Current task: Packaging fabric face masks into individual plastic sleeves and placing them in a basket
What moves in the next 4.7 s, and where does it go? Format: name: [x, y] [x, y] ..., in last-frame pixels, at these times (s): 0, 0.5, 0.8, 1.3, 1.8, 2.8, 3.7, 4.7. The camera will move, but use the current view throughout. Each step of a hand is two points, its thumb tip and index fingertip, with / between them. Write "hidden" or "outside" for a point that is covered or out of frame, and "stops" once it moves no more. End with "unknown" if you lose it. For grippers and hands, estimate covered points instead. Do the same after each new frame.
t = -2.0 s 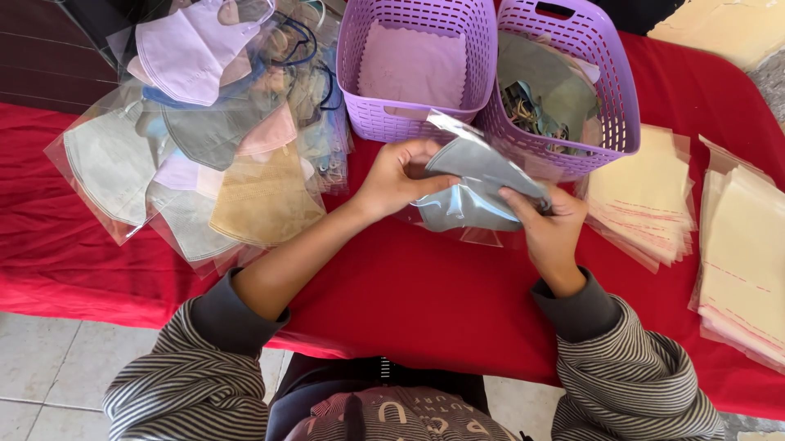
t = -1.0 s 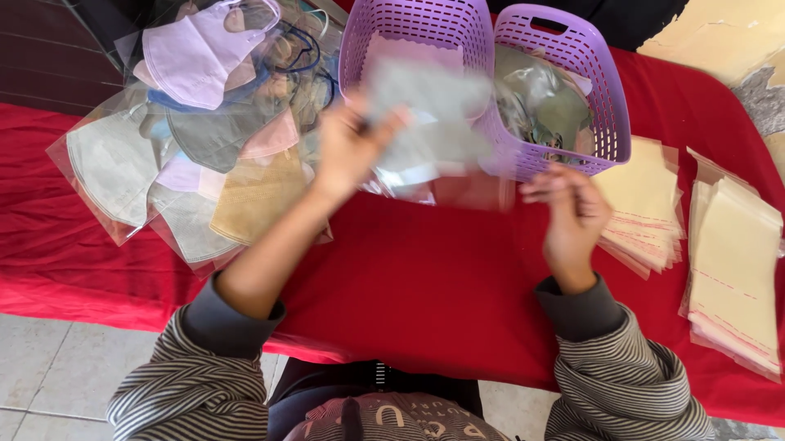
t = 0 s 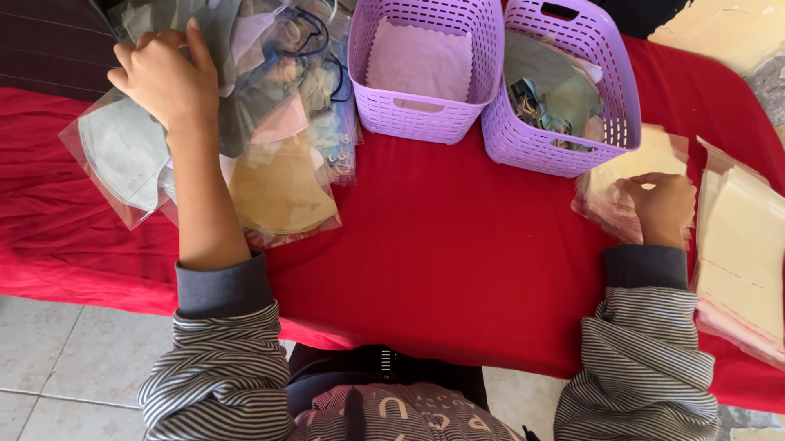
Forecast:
gray fabric face mask: [536, 62] [536, 62] [536, 62] [536, 62] [539, 71] [538, 142] [510, 156] [507, 156]
clear plastic sleeve: [632, 184] [659, 135] [683, 114] [479, 147] [460, 114] [424, 80] [411, 70] [421, 90]
left hand: [189, 21]/[186, 44] [187, 13]/[179, 22] [248, 16]/[268, 18] [480, 181]/[485, 177] [454, 149]/[471, 135] [426, 130]/[444, 106] [441, 130]/[450, 123] [454, 146]/[459, 123]
right hand: [619, 181]/[634, 178] [662, 155]/[676, 162] [692, 145]/[682, 143] [476, 197]/[484, 190] [545, 85]/[551, 82] [563, 173]/[583, 156] [522, 179]/[536, 163] [518, 184]/[532, 167]

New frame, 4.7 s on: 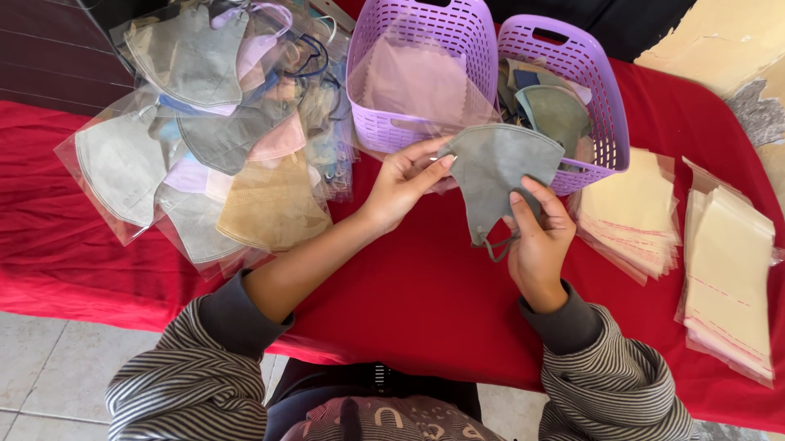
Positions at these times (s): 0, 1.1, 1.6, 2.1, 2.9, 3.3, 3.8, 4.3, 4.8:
gray fabric face mask: [503, 169] [480, 185] [477, 174] [486, 177] [491, 174] [496, 169] [502, 164] [514, 186] [494, 206]
clear plastic sleeve: [420, 104] [435, 114] [448, 122] [466, 137] [477, 156] [477, 156] [505, 177] [508, 194] [495, 207]
left hand: [451, 158]/[456, 136] [448, 161]/[457, 134] [454, 165]/[453, 146] [465, 195]/[465, 181] [466, 190]/[464, 175] [473, 202]/[473, 188] [457, 168]/[462, 153] [455, 188]/[459, 174] [459, 198]/[463, 178]
right hand: [513, 195]/[526, 179] [506, 190]/[508, 182] [502, 189]/[511, 185] [515, 185]/[520, 183] [499, 191]/[520, 188] [492, 194]/[518, 181] [525, 182]/[546, 165] [544, 190]/[555, 177] [523, 208]/[532, 189]

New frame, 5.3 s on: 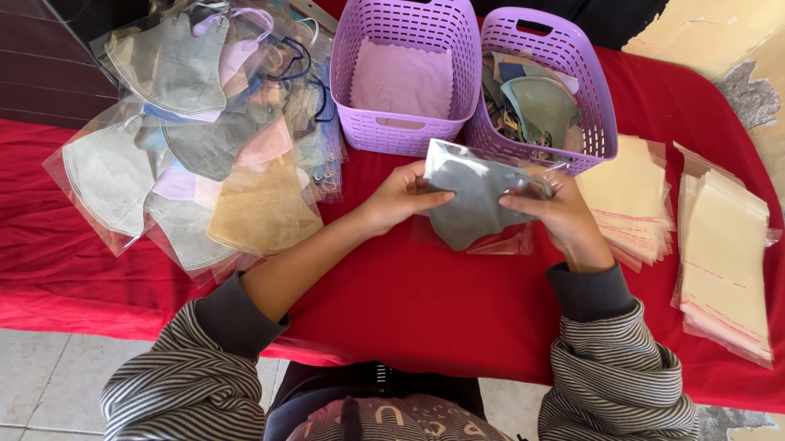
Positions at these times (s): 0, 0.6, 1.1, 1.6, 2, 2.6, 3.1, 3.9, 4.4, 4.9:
gray fabric face mask: [478, 198] [288, 50] [235, 55] [213, 59] stops
clear plastic sleeve: [483, 198] [288, 53] [235, 57] [213, 60] stops
mint green fabric face mask: [542, 107] [542, 107] [542, 107] [542, 107] [542, 107] [542, 107] [576, 59] [495, 177] [492, 176] [464, 181]
clear plastic sleeve: hidden hidden [610, 185] [676, 115] [473, 164] [430, 136] [436, 150] [406, 132] [408, 139] [456, 174]
left hand: [453, 197]/[457, 174] [261, 39]/[226, 24] [238, 58]/[227, 54] [257, 33]/[222, 22] [465, 199]/[467, 165] [425, 157]/[436, 144] [436, 165]/[438, 146] [407, 132]/[406, 119] [423, 147]/[422, 131] [457, 188]/[450, 159]
right hand: [498, 205]/[505, 177] [651, 146]/[662, 143] [603, 184]/[607, 179] [692, 143]/[673, 145] [478, 189]/[481, 192] [547, 104]/[560, 115] [599, 69]/[632, 40] [517, 189]/[529, 172] [508, 195]/[520, 179] [484, 200]/[502, 172]

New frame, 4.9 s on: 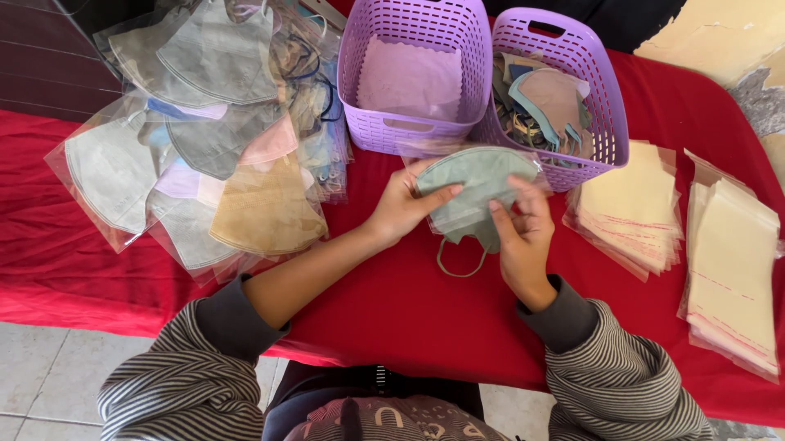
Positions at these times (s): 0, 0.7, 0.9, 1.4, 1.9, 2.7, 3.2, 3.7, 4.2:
mint green fabric face mask: [476, 187] [484, 186] [486, 175] [498, 182] [491, 208] [475, 203] [465, 200] [461, 201] [471, 200]
clear plastic sleeve: [466, 178] [471, 168] [477, 168] [492, 185] [480, 205] [478, 203] [477, 204] [478, 204] [484, 203]
left hand: [467, 192]/[461, 162] [470, 210]/[471, 197] [467, 207]/[467, 192] [445, 169]/[448, 148] [449, 200]/[451, 170] [457, 199]/[454, 156] [459, 201]/[458, 182] [461, 200]/[461, 190] [461, 197]/[463, 188]
right hand: [493, 205]/[513, 177] [495, 192]/[518, 180] [487, 200]/[497, 191] [515, 192]/[522, 183] [498, 220]/[509, 195] [500, 207]/[511, 197] [486, 202]/[495, 212] [484, 205]/[483, 196] [489, 218]/[501, 187]

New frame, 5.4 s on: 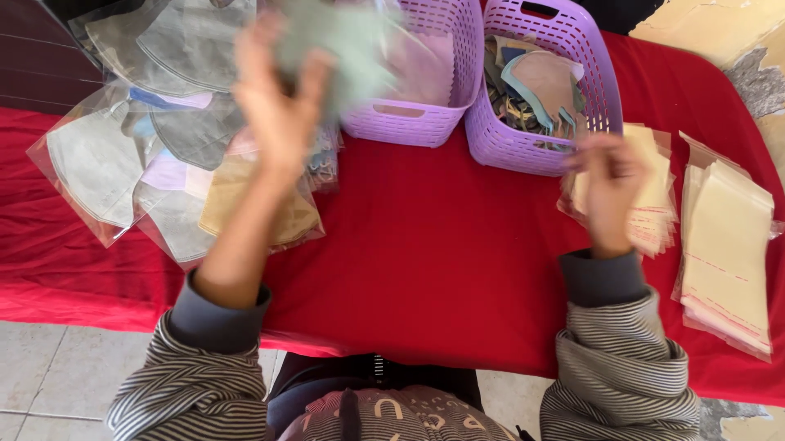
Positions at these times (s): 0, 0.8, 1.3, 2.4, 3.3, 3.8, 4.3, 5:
mint green fabric face mask: [334, 51] [197, 36] [164, 58] stops
clear plastic sleeve: [350, 55] [198, 39] [169, 56] stops
pale pink fabric face mask: [543, 80] [543, 80] [543, 80] [547, 84] [608, 33] [534, 163] [479, 169] [475, 187]
clear plastic sleeve: hidden [616, 177] [663, 118] [443, 126] [436, 117] [405, 101] [407, 106] [440, 121]
left hand: [320, 52]/[285, 20] [152, 32]/[157, 43] [158, 15]/[187, 14] [434, 152]/[442, 143] [429, 145]/[442, 137] [409, 128]/[419, 123] [420, 134]/[430, 128] [458, 178]/[463, 159]
right hand: [591, 142]/[586, 142] [606, 176]/[616, 174] [675, 140]/[667, 153] [550, 100]/[564, 93] [621, 53]/[646, 21] [547, 189]/[572, 170] [499, 193]/[512, 172] [492, 190]/[499, 173]

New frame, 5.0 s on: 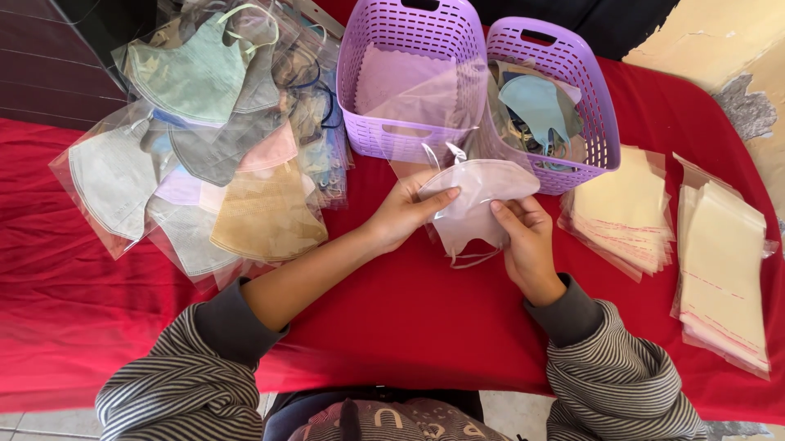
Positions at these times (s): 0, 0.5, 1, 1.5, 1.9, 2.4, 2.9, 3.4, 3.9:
pale pink fabric face mask: [478, 198] [480, 205] [482, 198] [481, 177] [491, 184] [478, 204] [475, 207] [471, 206] [413, 118]
clear plastic sleeve: [444, 135] [465, 163] [473, 169] [483, 181] [487, 181] [481, 199] [484, 204] [483, 201] [419, 125]
left hand: [461, 190]/[465, 172] [467, 222]/[472, 206] [457, 194]/[458, 178] [457, 204]/[458, 191] [464, 219]/[468, 204] [451, 195]/[452, 178] [453, 201]/[453, 181] [456, 203]/[454, 183] [382, 116]/[370, 109]
right hand: [493, 201]/[500, 186] [495, 195]/[501, 186] [482, 203]/[495, 195] [488, 208]/[500, 199] [495, 196]/[504, 196] [497, 204]/[507, 194] [491, 209]/[503, 196] [485, 205]/[506, 201] [561, 175]/[568, 172]

